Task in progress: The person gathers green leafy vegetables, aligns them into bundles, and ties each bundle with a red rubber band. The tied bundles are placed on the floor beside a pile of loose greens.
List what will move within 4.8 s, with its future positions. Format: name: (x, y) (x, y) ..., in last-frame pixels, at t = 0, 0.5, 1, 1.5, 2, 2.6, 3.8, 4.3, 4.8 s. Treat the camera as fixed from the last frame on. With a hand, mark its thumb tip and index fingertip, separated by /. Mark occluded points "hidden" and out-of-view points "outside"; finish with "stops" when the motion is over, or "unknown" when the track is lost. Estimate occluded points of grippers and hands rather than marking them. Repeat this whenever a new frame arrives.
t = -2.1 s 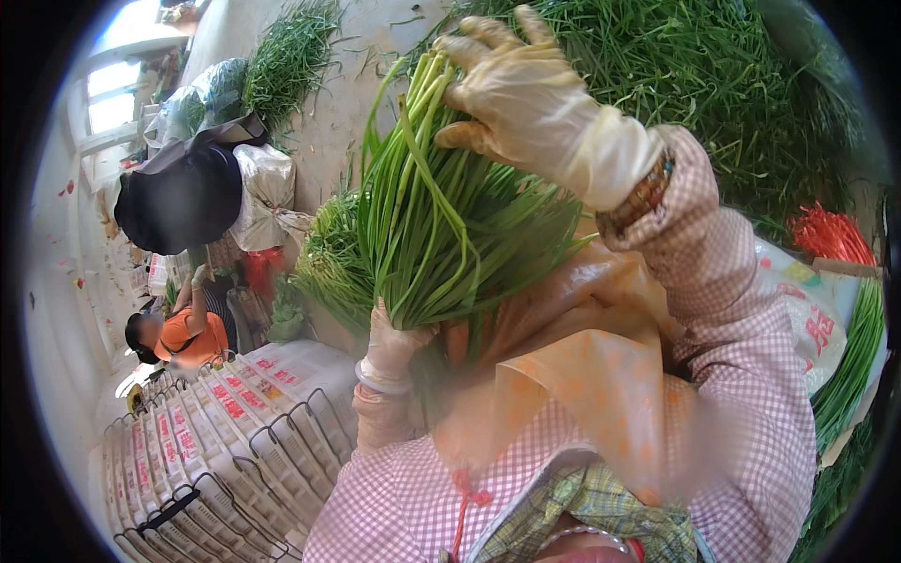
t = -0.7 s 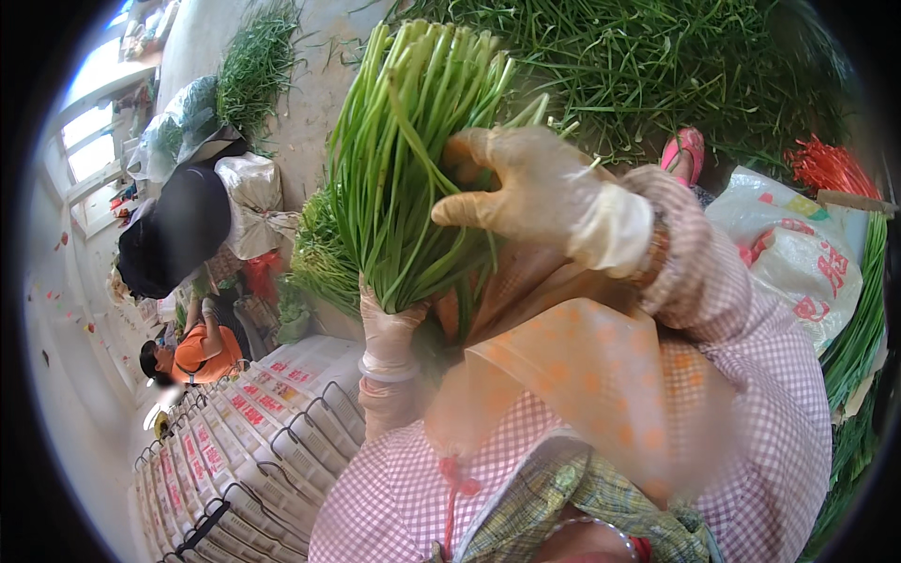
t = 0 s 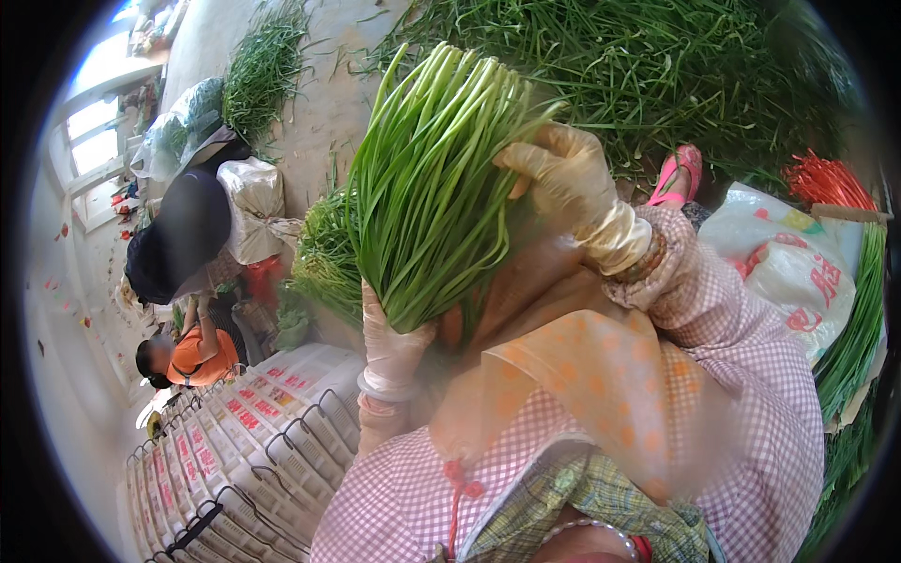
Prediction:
bunch of green garlic chives: (429, 183) (438, 187) (431, 184) (412, 185) (403, 184) (399, 182) (402, 182) (401, 180) (417, 184)
left hand: (428, 306)/(397, 257) (422, 302)/(372, 265) (420, 305)/(375, 270) (412, 305)/(390, 263) (408, 313)/(379, 272) (407, 312)/(381, 268) (408, 310)/(382, 264) (408, 318)/(379, 273) (420, 315)/(387, 270)
right hand: (499, 150)/(497, 158) (546, 149)/(547, 145) (620, 111)/(617, 108) (605, 89)/(616, 86) (571, 103)/(568, 113) (561, 150)/(571, 154) (582, 103)/(571, 114) (504, 165)/(502, 149) (535, 139)/(535, 127)

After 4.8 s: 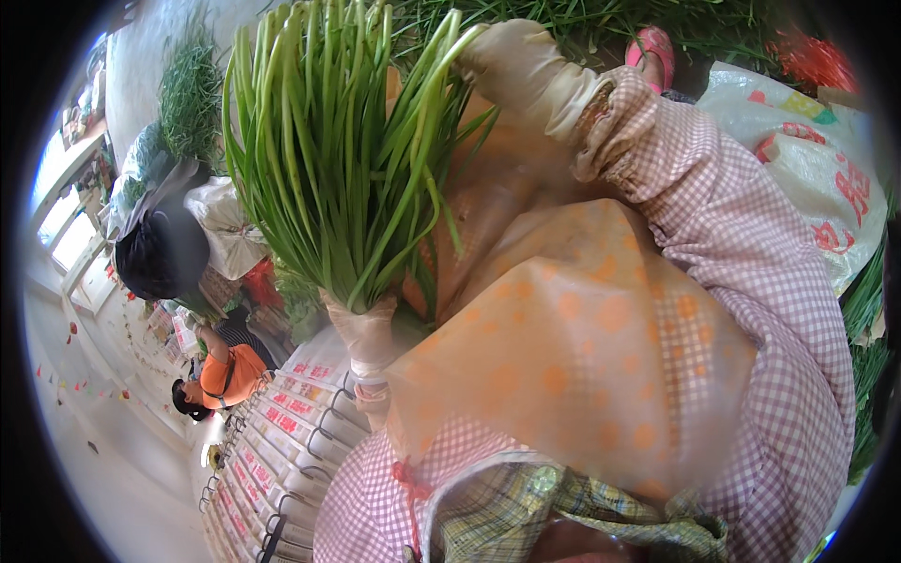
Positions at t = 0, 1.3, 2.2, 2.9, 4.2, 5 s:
bunch of green garlic chives: (345, 155) (338, 162) (360, 153) (360, 150) (374, 145) (370, 146)
left hand: (390, 288)/(343, 254) (362, 272)/(369, 252) (397, 263)/(366, 237) (403, 275)/(341, 254) stops
right hand: (451, 64)/(448, 50) (356, 215)/(350, 191) outside outside/(566, 3) (546, 15)/(541, 17) (562, 50)/(540, 77)

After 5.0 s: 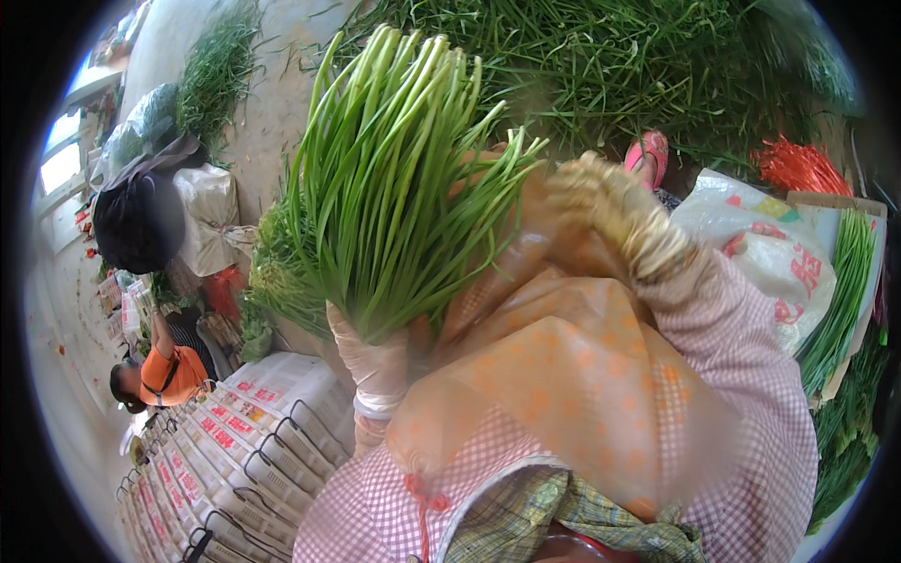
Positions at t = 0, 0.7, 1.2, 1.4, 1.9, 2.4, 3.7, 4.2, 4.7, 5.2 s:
bunch of green garlic chives: (394, 183) (500, 242) (546, 235) (540, 234) (533, 231) (522, 223) (479, 250) (494, 252) (508, 237) (498, 252)
left hand: (394, 306)/(343, 279) (350, 408)/(331, 335) (552, 228)/(591, 150) (556, 232)/(586, 149) (542, 236)/(536, 145) (520, 236)/(510, 135) (450, 170)/(486, 145) (486, 246)/(502, 133) (497, 244)/(510, 142) (469, 229)/(507, 156)
right hand: (586, 143)/(560, 161) (535, 109)/(464, 143) (601, 52)/(546, 70) (598, 34)/(558, 66) outside (585, 127)/(581, 126) (501, 212)/(492, 192) (525, 129)/(508, 121) outside (499, 183)/(489, 150)

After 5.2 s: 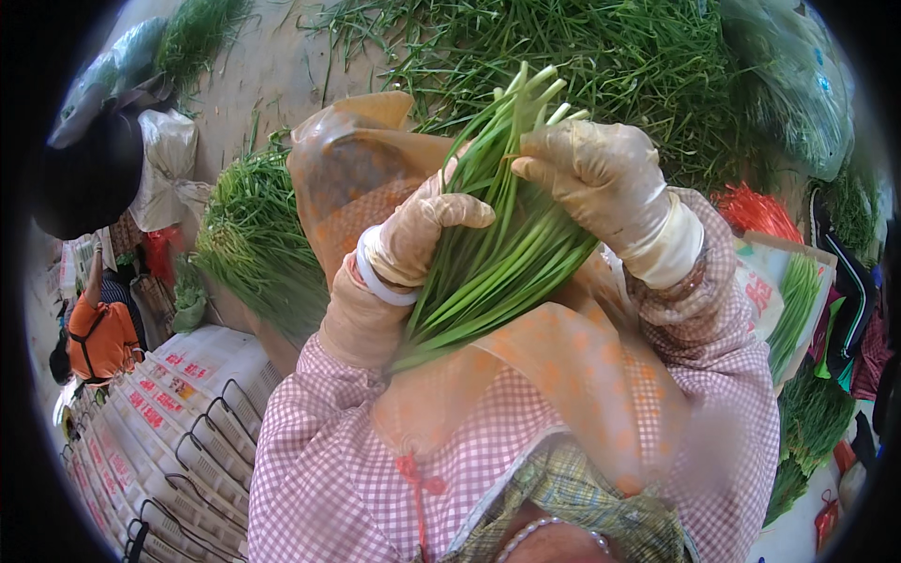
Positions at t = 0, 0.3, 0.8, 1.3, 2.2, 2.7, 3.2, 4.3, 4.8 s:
bunch of green garlic chives: (500, 239) (501, 230) (520, 226) (527, 226) (562, 237) (556, 233) (571, 240) (493, 248) (475, 266)
left hand: (482, 211)/(520, 152) (476, 206)/(522, 146) (478, 197)/(528, 136) (569, 226)/(561, 138) (567, 229)/(592, 160) (545, 220)/(570, 185) (585, 243)/(604, 187) (555, 228)/(574, 172) (556, 222)/(548, 189)
right hand: (518, 173)/(517, 141) (630, 287)/(624, 285) (682, 156)/(628, 141) (641, 130)/(576, 107) (602, 182)/(566, 178) (594, 181)/(577, 183) (710, 136)/(633, 76) (592, 158)/(565, 111) (513, 129)/(515, 75)

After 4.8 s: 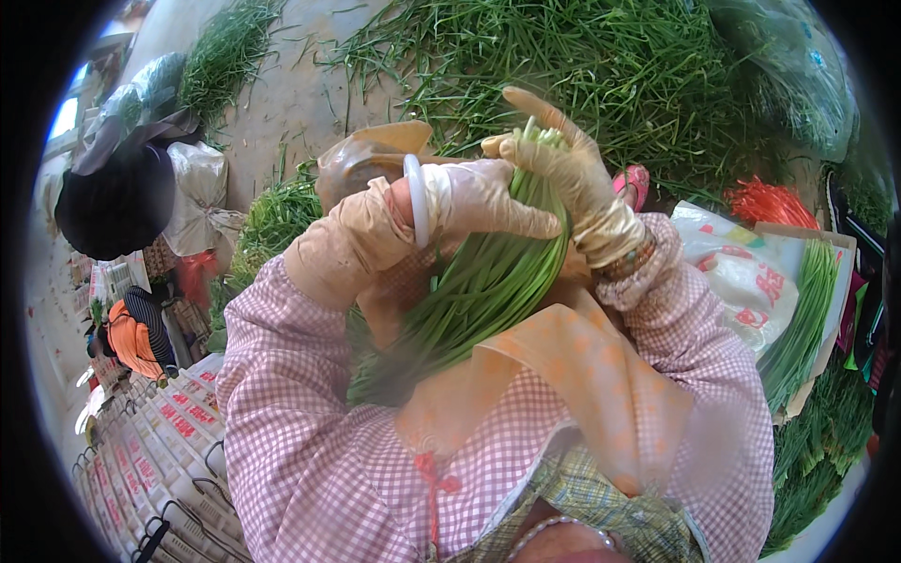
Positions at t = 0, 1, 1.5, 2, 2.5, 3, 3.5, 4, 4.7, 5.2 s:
bunch of green garlic chives: (486, 274) (730, 62) (744, 149) (729, 151) (727, 139) (734, 148) (736, 160) (785, 192) (814, 221) (843, 221)
left hand: (556, 228)/(552, 200) outside (541, 185)/(533, 174) (606, 97)/(608, 77) (681, 181)/(682, 155) (689, 152)/(687, 148) outside (716, 198)/(732, 148) outside (674, 212)/(700, 162)

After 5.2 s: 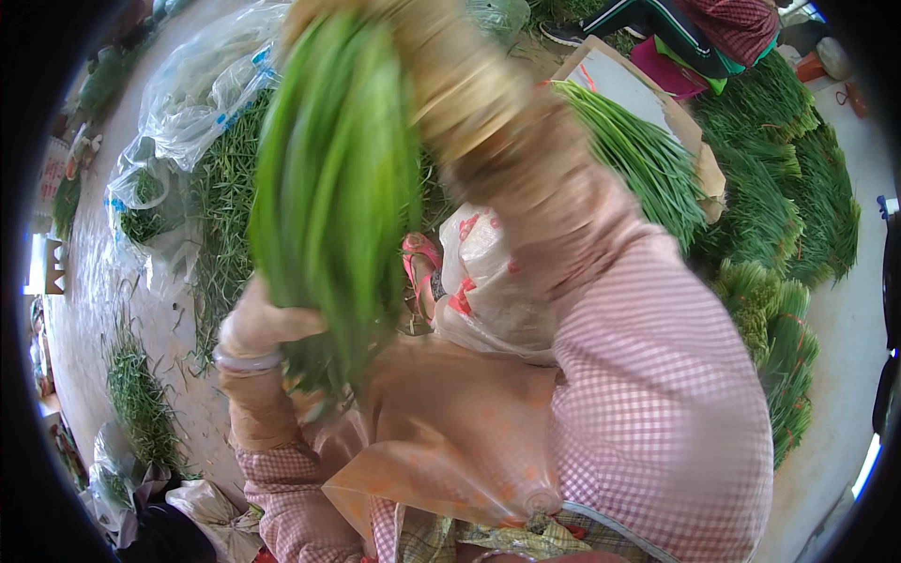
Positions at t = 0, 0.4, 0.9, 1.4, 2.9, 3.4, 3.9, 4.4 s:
bunch of green garlic chives: (338, 183) (536, 176) (617, 183) (606, 150) (606, 150) (607, 152) (603, 157) (582, 164)
bunch of green garlic chives: (633, 158) (633, 158) (633, 158) (633, 158) (633, 158) (622, 114) (624, 125) (611, 129)
red tie band: hidden (577, 173) (577, 173) (577, 173) (577, 173) (612, 152) (613, 157) (602, 176)
left hand: (337, 318)/(344, 248) (406, 221)/(421, 205) (597, 166)/(583, 165) (580, 153)/(578, 144) (589, 171)/(611, 154) (582, 177)/(608, 162) (586, 167)/(607, 162) (571, 189)/(580, 182)

